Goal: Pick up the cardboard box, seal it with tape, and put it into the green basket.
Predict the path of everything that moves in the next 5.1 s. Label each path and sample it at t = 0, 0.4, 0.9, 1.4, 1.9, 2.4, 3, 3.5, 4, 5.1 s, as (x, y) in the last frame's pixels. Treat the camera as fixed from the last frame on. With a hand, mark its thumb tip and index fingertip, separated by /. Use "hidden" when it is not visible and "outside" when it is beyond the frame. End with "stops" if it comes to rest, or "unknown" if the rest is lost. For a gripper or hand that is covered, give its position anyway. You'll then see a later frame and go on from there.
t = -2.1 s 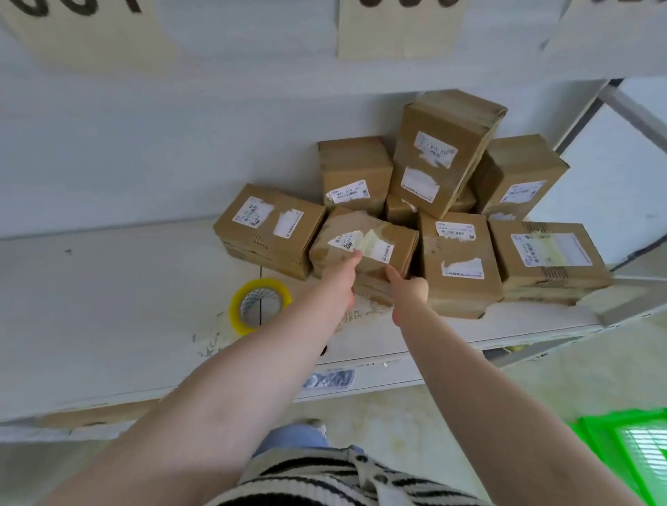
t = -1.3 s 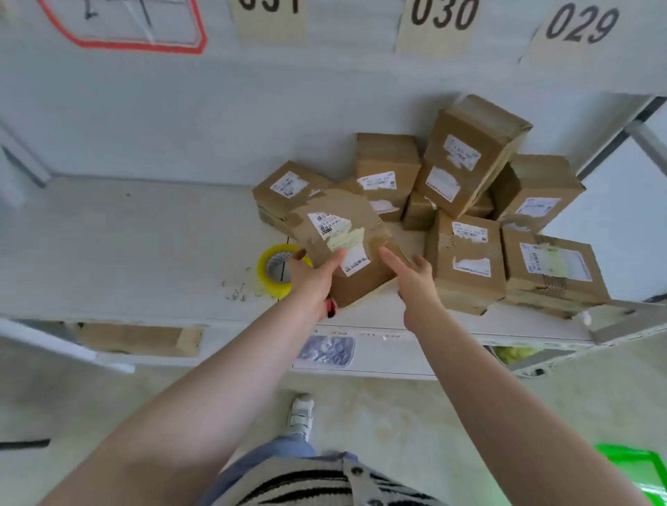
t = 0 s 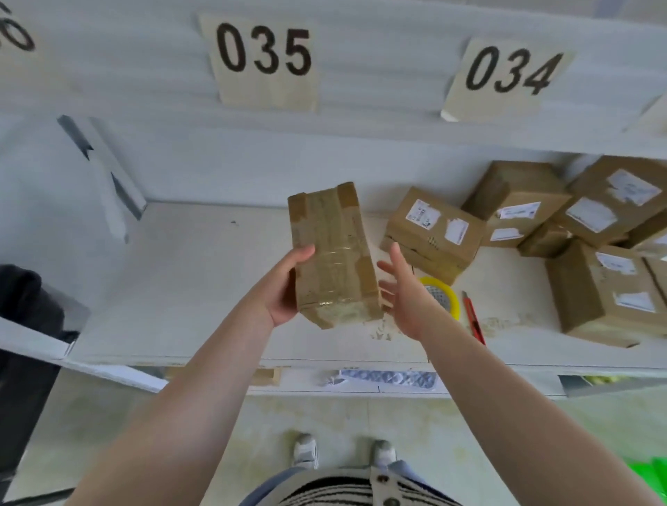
cardboard box with torn labels: (335, 255) (351, 263) (351, 300) stops
yellow tape roll: (437, 300) (437, 300) (437, 300) (430, 293) (403, 277) (410, 291) (402, 286) (407, 283) (404, 283) (401, 284)
left hand: (318, 250)/(333, 254) (314, 257)/(307, 249) (342, 288)/(338, 292) (344, 287)/(324, 282) (394, 272)/(392, 259) (386, 265)/(382, 265) (357, 260)/(349, 254) (315, 284)/(310, 282) (317, 286)/(311, 284) (318, 281)/(317, 297)
right hand: (384, 247)/(371, 264) (371, 266)/(370, 270) (370, 297)/(379, 292) (418, 307)/(421, 305) (401, 267)/(402, 281) (400, 268)/(410, 279) (378, 262)/(400, 275) (375, 256)/(402, 267) (369, 256)/(398, 268) (366, 259)/(398, 268)

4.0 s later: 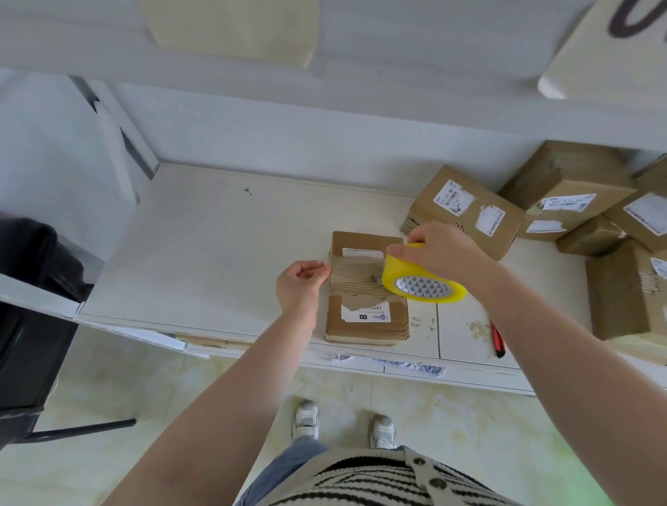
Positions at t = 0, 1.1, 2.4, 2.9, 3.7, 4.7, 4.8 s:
yellow tape roll: (423, 275) (421, 279) (441, 298) (439, 305) stops
left hand: (328, 270)/(322, 266) (330, 264)/(328, 279) (339, 258)/(329, 291) (338, 274)/(318, 308) (374, 270)/(359, 234) (354, 264)/(337, 229) (355, 261)/(337, 224)
right hand: (387, 244)/(419, 259) (384, 246)/(419, 260) (395, 273)/(429, 289) stops

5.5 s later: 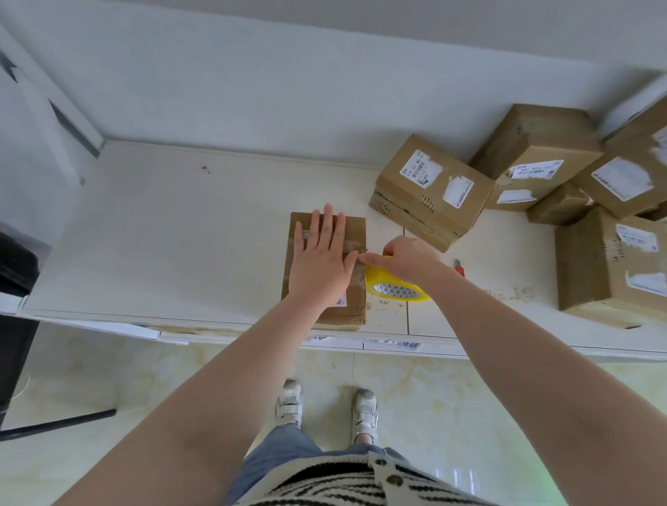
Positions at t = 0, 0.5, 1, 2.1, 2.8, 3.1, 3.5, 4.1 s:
cardboard box with torn labels: (325, 270) (325, 270) (320, 272) (299, 262) (303, 261) (301, 260) (295, 261) (313, 265)
yellow tape roll: (397, 283) (416, 289) (410, 288) (383, 258) (373, 275) (370, 272) (388, 278) (360, 257)
left hand: (355, 247)/(339, 211) (375, 267)/(338, 210) (370, 268)/(328, 204) (292, 242)/(285, 223) (316, 244)/(290, 223) (345, 237)/(294, 196) (340, 252)/(287, 195) (296, 250)/(283, 228)
right hand: (359, 253)/(394, 269) (378, 268)/(409, 270) (371, 265)/(403, 269) (332, 235)/(379, 242) (334, 244)/(362, 259) (342, 242)/(368, 263) (352, 243)/(390, 263) (320, 224)/(359, 239)

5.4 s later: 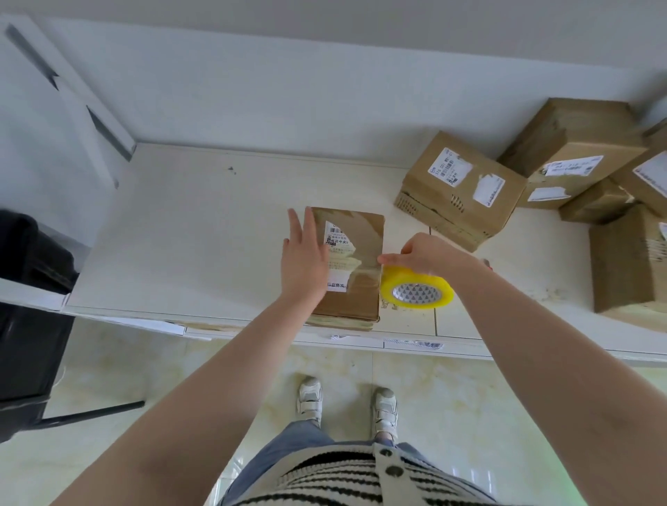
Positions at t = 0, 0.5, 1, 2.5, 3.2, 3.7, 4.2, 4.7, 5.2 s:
cardboard box with torn labels: (345, 268) (332, 265) (305, 260) (325, 259) (328, 260) (325, 261) (326, 263) (342, 263) (330, 260)
yellow tape roll: (417, 286) (413, 278) (380, 264) (424, 259) (402, 279) (391, 277) (408, 273) (388, 251) (422, 262)
left hand: (325, 240)/(306, 209) (342, 241)/(300, 209) (319, 233)/(278, 210) (302, 230)/(312, 228) (349, 231)/(311, 191) (366, 239)/(311, 193) (366, 260)/(318, 194) (339, 244)/(308, 217) (316, 252)/(296, 224)
right hand: (374, 256)/(404, 269) (376, 244)/(411, 260) (327, 234)/(362, 233) (367, 231)/(415, 235) (359, 248)/(401, 260) (371, 248)/(385, 264) (382, 247)/(402, 262) (348, 230)/(381, 238) (369, 241)/(414, 245)

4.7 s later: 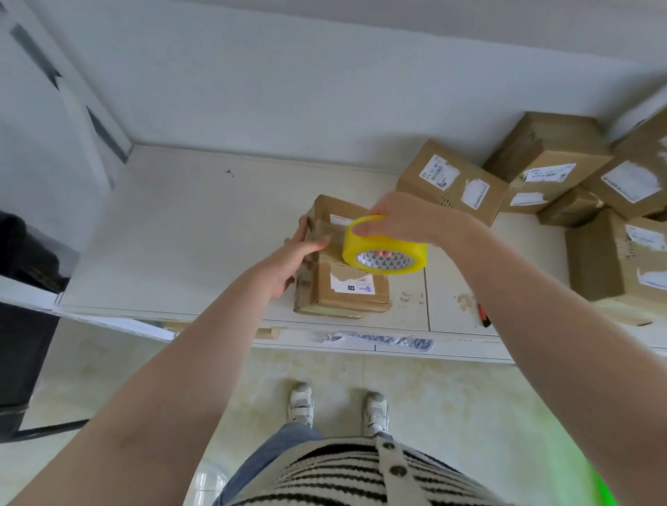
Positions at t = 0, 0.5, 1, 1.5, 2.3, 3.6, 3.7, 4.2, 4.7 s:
cardboard box with torn labels: (342, 259) (330, 256) stops
yellow tape roll: (385, 248) (417, 259) (397, 275) (396, 276) (400, 275) (394, 269) stops
red utility knife: (484, 313) (484, 313) (484, 313) (484, 313) (484, 313) (488, 282) (479, 259) (409, 273) (408, 260)
left hand: (340, 240)/(308, 216) (318, 248)/(296, 224) (309, 253)/(300, 229) (308, 241)/(310, 241) (356, 247)/(332, 207) (367, 254)/(331, 205) stops
right hand: (349, 226)/(379, 235) (368, 237)/(410, 241) (356, 253)/(388, 261) (354, 253)/(384, 264) (371, 250)/(401, 257) (483, 287)/(485, 285) (471, 257)/(467, 258) (395, 261)/(407, 273) (395, 239)/(400, 259)

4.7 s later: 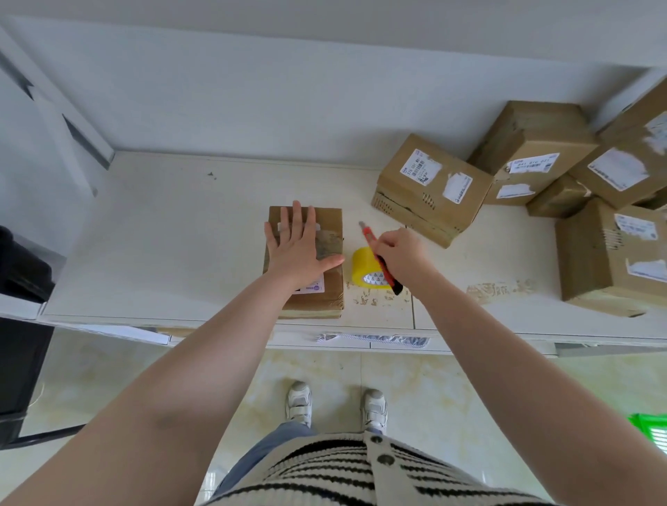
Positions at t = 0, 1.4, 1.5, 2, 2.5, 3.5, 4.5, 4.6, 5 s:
yellow tape roll: (375, 268) (402, 285) (401, 283) (395, 270) (397, 275) (397, 256) (386, 275) stops
red utility knife: (381, 259) (452, 308) (452, 308) hidden hidden hidden (449, 282) (447, 281) (445, 291)
left hand: (343, 254)/(309, 205) (343, 254)/(315, 205) (355, 252)/(342, 213) (395, 248)/(394, 252) (399, 242)/(387, 220) (390, 223)/(377, 224) (325, 245)/(305, 214) (327, 249)/(307, 217) (307, 245)/(268, 216)
right hand: (373, 237)/(378, 258) (384, 261)/(379, 261) (400, 256)/(391, 254) (403, 253)/(404, 230) (409, 243)/(407, 251) (418, 261)/(411, 258) (448, 291)/(451, 286) (451, 294)/(449, 286) (402, 252)/(397, 250)

